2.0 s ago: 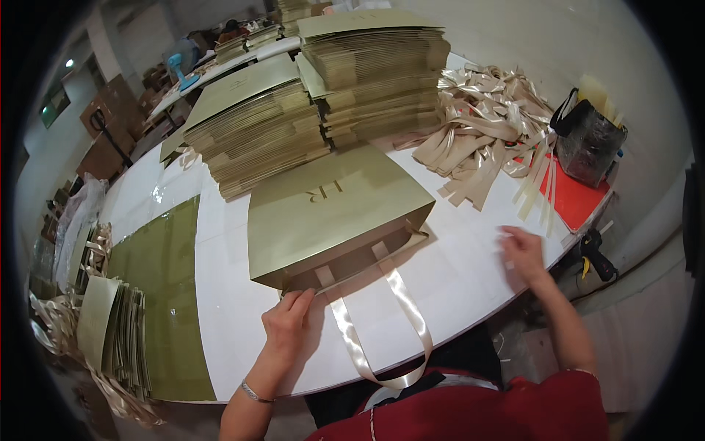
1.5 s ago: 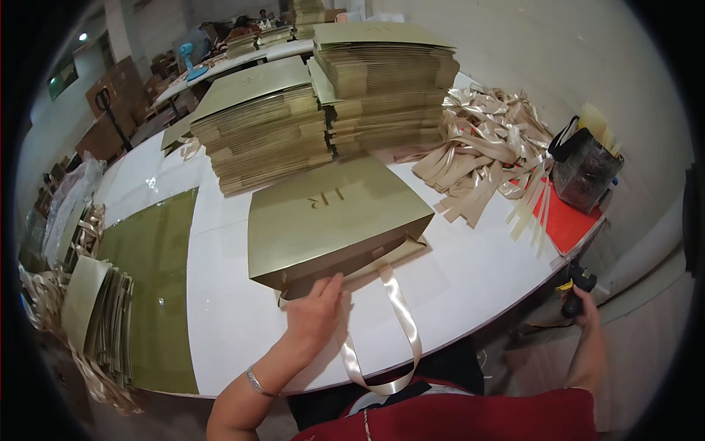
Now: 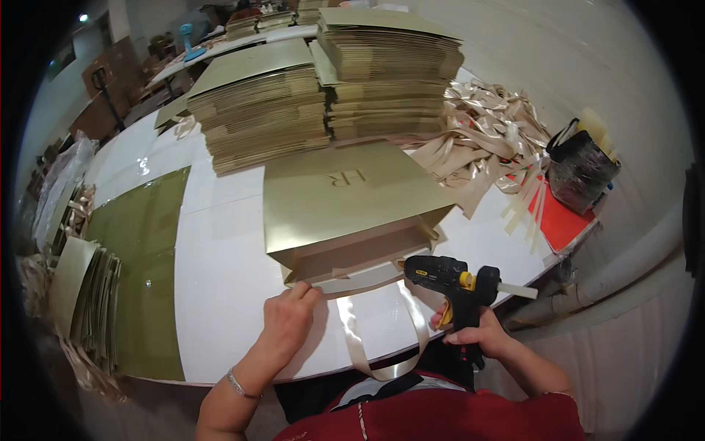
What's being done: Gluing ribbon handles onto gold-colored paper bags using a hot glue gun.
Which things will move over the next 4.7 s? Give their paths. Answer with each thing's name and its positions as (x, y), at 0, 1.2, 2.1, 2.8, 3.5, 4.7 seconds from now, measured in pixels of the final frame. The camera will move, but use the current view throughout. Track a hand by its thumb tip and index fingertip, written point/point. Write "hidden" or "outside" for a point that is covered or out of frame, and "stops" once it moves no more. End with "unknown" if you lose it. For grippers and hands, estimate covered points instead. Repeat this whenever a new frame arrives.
gold paper bag: (352, 207) (346, 206) (348, 210) (348, 211) (343, 207) (314, 216)
black and yellow hot glue gun: (457, 292) (375, 286) (515, 268) (569, 276) stops
champagne satin ribbon: (390, 373) (390, 373) (390, 373) (390, 373) (390, 373) (373, 366)
left hand: (312, 302)/(321, 294) (328, 315)/(329, 309) (314, 307)/(317, 305) (363, 343)/(363, 336) (350, 247)/(344, 235) (354, 305)/(335, 290)
right hand: (452, 340)/(443, 310) (390, 327)/(372, 308) (517, 319)/(493, 285) (562, 276)/(566, 276) (407, 265)/(412, 270) (362, 304)/(364, 288)

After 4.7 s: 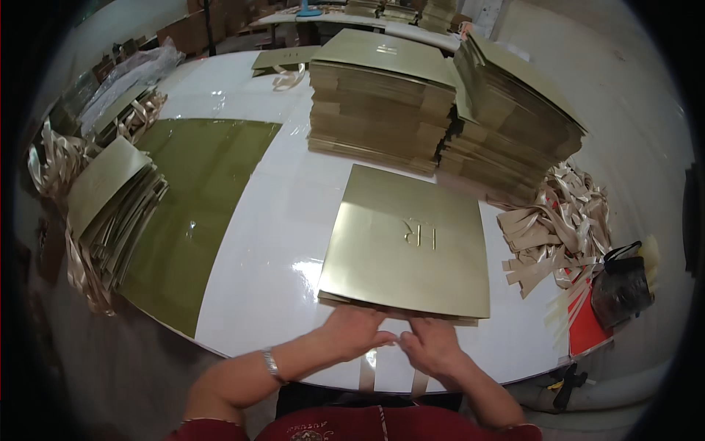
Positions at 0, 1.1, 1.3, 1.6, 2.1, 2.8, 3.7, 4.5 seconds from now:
gold paper bag: (408, 245) (409, 242) (410, 236) (413, 240) (431, 229) (401, 284) (414, 254) (415, 257)
champagne satin ribbon: (391, 397) (385, 403) (385, 403) (385, 403) (560, 318) (376, 393) (454, 209) (476, 214)
champagne satin ribbon: hidden hidden hidden hidden hidden hidden (521, 281) (445, 349)
left hand: (398, 336)/(384, 313) (334, 303)/(323, 305) (331, 302)/(324, 303) (377, 312)/(364, 290) (423, 416)/(418, 407) (301, 353)/(291, 337) (381, 258)/(382, 259) (385, 372)/(381, 378)
right hand: (404, 337)/(410, 321) (349, 300)/(359, 270) (401, 322)/(405, 308) (410, 307)/(414, 275) (428, 323)/(430, 296) (467, 366)/(474, 353) (517, 287)/(520, 283) (521, 300)/(515, 302)

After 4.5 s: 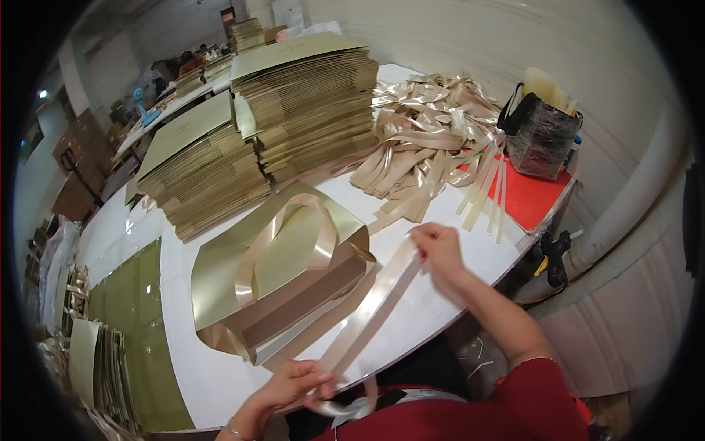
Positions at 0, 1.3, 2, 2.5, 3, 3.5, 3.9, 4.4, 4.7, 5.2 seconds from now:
gold paper bag: (281, 270) (280, 265) (290, 250) (288, 262) (286, 267) (254, 260) (250, 265) (255, 252) stops
champagne satin ribbon: (305, 201) (304, 200) (303, 167) (309, 182) (309, 189) (309, 189) (337, 227) (339, 211) (334, 214) (348, 222)
champagne satin ribbon: (363, 325) (353, 384) (346, 372) (336, 388) (334, 388) (317, 387) (301, 386) (276, 393) (286, 396) (305, 401)
left hand: (328, 375)/(334, 381) (336, 301)/(330, 290) (322, 262)/(324, 271) (327, 291)/(324, 295) (325, 296)/(320, 301) (360, 345)/(329, 279) (244, 346)/(246, 341) (202, 349)/(208, 345) (239, 332)/(248, 334) (247, 320)/(257, 326)
right hand: (412, 233)/(408, 239) (360, 302)/(361, 311) (337, 277)/(339, 290) (334, 299)/(337, 308) (334, 307)/(336, 313) (325, 314)/(318, 323) (283, 332)/(282, 319) (249, 293)/(256, 283) (233, 294)/(241, 288) (242, 303)/(247, 297)

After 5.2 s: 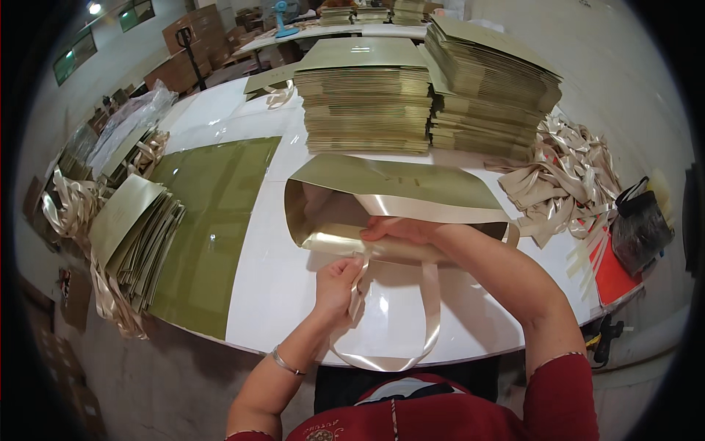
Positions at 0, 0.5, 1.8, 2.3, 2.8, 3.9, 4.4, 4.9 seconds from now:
gold paper bag: (397, 201) (409, 209) (410, 206) (404, 204) (406, 206) (417, 221) (406, 210) (412, 215)
black and yellow hot glue gun: (605, 338) (605, 338) (605, 338) (605, 338) hidden (599, 338) (530, 320) (504, 308)
champagne satin ribbon: (493, 216) (495, 233) (506, 269) (451, 89) (456, 162) stops
champagne satin ribbon: (394, 364) (391, 369) (414, 359) (414, 359) (414, 359) (435, 355) (414, 366) (416, 369)
left hand: (359, 258)/(365, 268) (365, 264)/(372, 274) (364, 296)/(378, 280) (369, 302)/(385, 285) (375, 296)/(374, 286) (439, 281)/(441, 280) (434, 260)/(433, 255) (432, 269)/(433, 257)
right hand: (360, 239)/(363, 235) (369, 255)/(369, 242) (455, 270)/(447, 246) (444, 68)/(436, 94) (492, 240)/(481, 239) (589, 335)/(585, 336) (497, 363)/(494, 335) (477, 353)/(477, 340)

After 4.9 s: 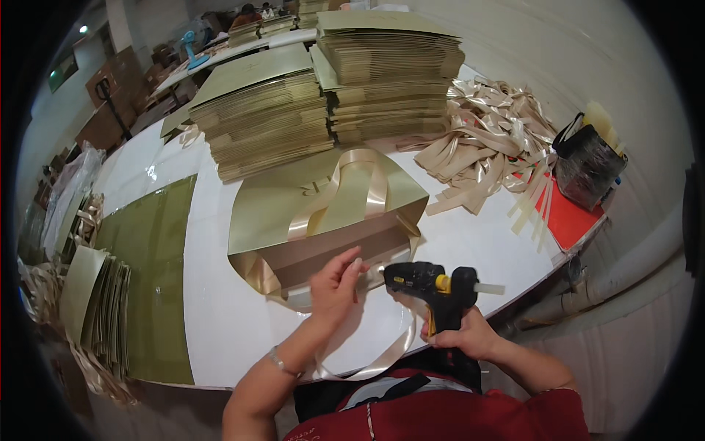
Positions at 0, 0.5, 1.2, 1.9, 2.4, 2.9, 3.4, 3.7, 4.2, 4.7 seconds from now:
gold paper bag: (325, 220) (313, 221) (296, 227) (307, 219) (333, 219) (354, 218) (390, 212) (391, 212) (352, 203) (336, 204)
black and yellow hot glue gun: (438, 292) (388, 307) (380, 293) (428, 266) (554, 261) (580, 276) stops
champagne satin ribbon: (372, 370) (375, 374) (375, 374) (375, 374) (375, 374) (375, 374) (375, 374) (365, 381) (371, 352) (371, 352)
left hand: (359, 268)/(358, 256) (311, 289)/(314, 283) (302, 320)/(303, 308) (313, 322)/(315, 317) (301, 320)/(304, 314) (305, 312)/(301, 310) (295, 294)/(291, 297) (295, 290)/(293, 294) (337, 278)/(329, 265) (341, 294)/(330, 285)
right hand: (432, 340)/(429, 326) (400, 351)/(389, 330) (396, 338)/(386, 313) (433, 306)/(446, 288) (529, 276)/(535, 270) (573, 273)/(571, 279) (419, 305)/(406, 298) (388, 325)/(384, 318) (369, 281)/(381, 268) (366, 286)/(367, 278)

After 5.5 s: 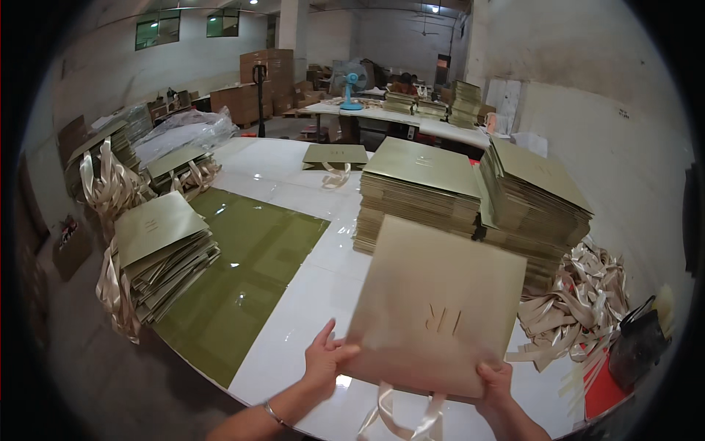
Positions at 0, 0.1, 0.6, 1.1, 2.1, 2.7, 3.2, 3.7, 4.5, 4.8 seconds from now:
gold paper bag: (435, 309) (392, 291) (153, 210) (162, 219) (176, 239) stops
champagne satin ribbon: (408, 434) (395, 410) (126, 312) hidden hidden hidden hidden hidden hidden hidden
champagne satin ribbon: (374, 424) (369, 422) (130, 332) hidden hidden hidden hidden hidden hidden hidden
gold paper bag: (423, 165) (423, 165) (425, 166) (412, 271) (435, 330) (459, 380) (432, 318) (450, 325) stops
champagne satin ribbon: hidden hidden hidden hidden hidden hidden (516, 354) (472, 415) outside (432, 439)
left hand: (354, 347)/(352, 328) (347, 345)/(343, 335) (130, 243)/(131, 238) (190, 262)/(184, 238) (416, 346)/(408, 348) (330, 414)/(337, 397) (355, 372)/(354, 374) (447, 431)/(451, 421) (376, 379)/(369, 372) (448, 374)/(442, 367)
right hand: (479, 366)/(475, 356) (438, 361)/(436, 354) (420, 213)/(420, 187) (443, 325)/(445, 311) (409, 405)/(408, 397) (484, 430)/(500, 407) (523, 357)/(525, 351) (496, 404)/(491, 398) (471, 395)/(463, 398) (469, 391)/(460, 397)

